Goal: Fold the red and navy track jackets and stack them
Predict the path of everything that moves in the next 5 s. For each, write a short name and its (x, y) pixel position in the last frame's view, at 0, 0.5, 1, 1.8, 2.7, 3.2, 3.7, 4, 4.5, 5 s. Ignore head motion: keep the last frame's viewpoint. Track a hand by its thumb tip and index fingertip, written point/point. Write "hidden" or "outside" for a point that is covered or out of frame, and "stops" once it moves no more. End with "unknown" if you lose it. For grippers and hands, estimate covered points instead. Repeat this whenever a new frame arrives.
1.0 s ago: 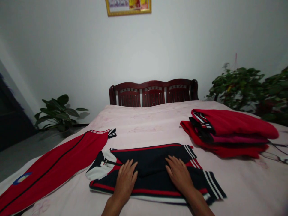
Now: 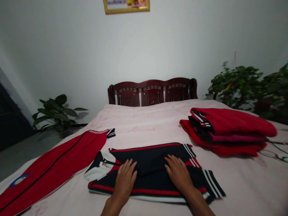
left hand: (134, 171)/(136, 162) (134, 171)/(137, 162) (134, 171)/(137, 162) (134, 171)/(137, 162) (134, 171)/(137, 162) (138, 174)/(142, 163) (139, 175)/(146, 171) (142, 177)/(146, 172) (125, 157)/(122, 150) (126, 154)/(123, 147)

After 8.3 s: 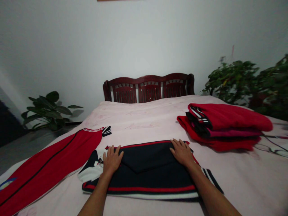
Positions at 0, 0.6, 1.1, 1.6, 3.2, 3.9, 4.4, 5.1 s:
red and navy track jacket: (148, 167) (148, 167) (148, 167) (148, 167) (145, 169) (141, 168) (128, 166) (128, 166)

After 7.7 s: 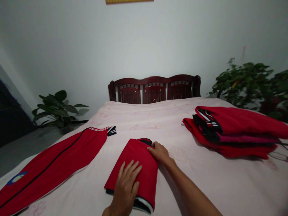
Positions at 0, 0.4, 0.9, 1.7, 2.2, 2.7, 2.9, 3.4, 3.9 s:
red and navy track jacket: (136, 168) (136, 165) (134, 166) (192, 118) (213, 117) (234, 115) stops
red and navy track jacket with blue badge: (50, 166) (50, 166) (50, 166) (50, 166) (50, 166) (50, 166) (50, 166) (50, 166) (44, 158)
left hand: (136, 180)/(142, 166) (141, 184)/(148, 173) (138, 181)/(144, 170) (127, 171)/(129, 163) unknown
right hand: (149, 147)/(151, 147) (150, 149)/(151, 148) (148, 153)/(145, 153) (207, 112)/(206, 108) unknown

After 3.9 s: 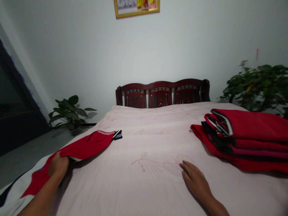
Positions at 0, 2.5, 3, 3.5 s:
red and navy track jacket with blue badge: (63, 160) (164, 170) (182, 177) (161, 142)
right hand: (184, 171)/(181, 165) (135, 169)/(133, 166) unknown

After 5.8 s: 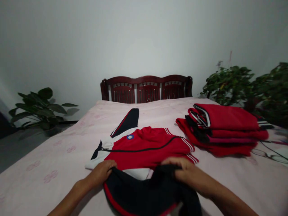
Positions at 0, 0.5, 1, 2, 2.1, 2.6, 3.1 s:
red and navy track jacket with blue badge: (144, 155) (142, 154) (145, 168) stops
left hand: (111, 169)/(117, 171) (106, 169)/(108, 172) (103, 165)/(103, 169) (109, 152)/(109, 145) (109, 157)/(111, 148) (103, 196)/(106, 181) (101, 164)/(105, 160)
right hand: (174, 173)/(161, 162) (182, 173)/(174, 169) (189, 162)/(181, 163) (164, 140)/(163, 136) (167, 146)/(165, 140) (166, 152)/(169, 148) (196, 178)/(189, 167)

